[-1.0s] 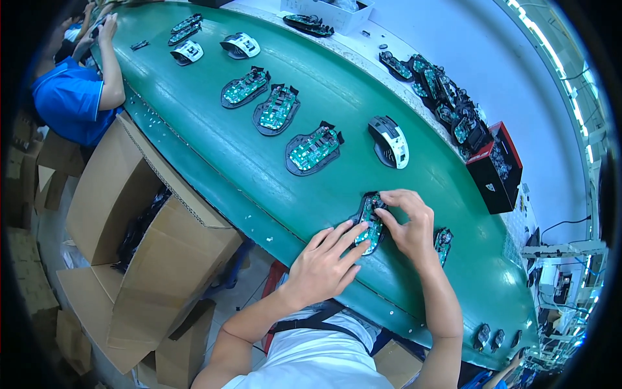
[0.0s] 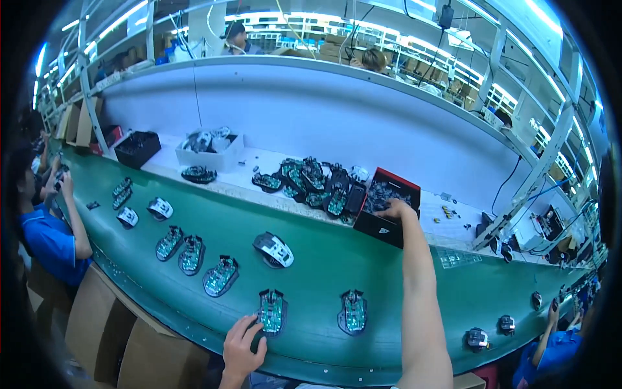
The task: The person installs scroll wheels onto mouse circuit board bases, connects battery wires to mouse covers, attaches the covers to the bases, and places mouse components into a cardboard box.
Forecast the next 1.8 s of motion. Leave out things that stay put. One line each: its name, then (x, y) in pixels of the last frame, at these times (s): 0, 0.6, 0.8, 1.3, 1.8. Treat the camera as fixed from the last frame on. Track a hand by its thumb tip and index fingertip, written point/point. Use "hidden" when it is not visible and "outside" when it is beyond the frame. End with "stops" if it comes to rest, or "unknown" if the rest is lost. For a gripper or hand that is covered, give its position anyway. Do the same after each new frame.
small yellow and silver battery: (446, 210) (446, 210) (446, 210) (452, 208) (408, 308)
white and black mouse cover: (274, 250) (274, 250) (274, 250) (274, 250) (290, 246)
left hand: (264, 339)/(261, 325) (247, 333)/(248, 322) (241, 335)/(244, 325) (242, 324)/(246, 316) (267, 245)/(291, 228)
right hand: (375, 215)/(387, 201) (420, 185)/(420, 183) (441, 221)/(437, 210) (448, 213)/(451, 212) (413, 308)/(410, 303)

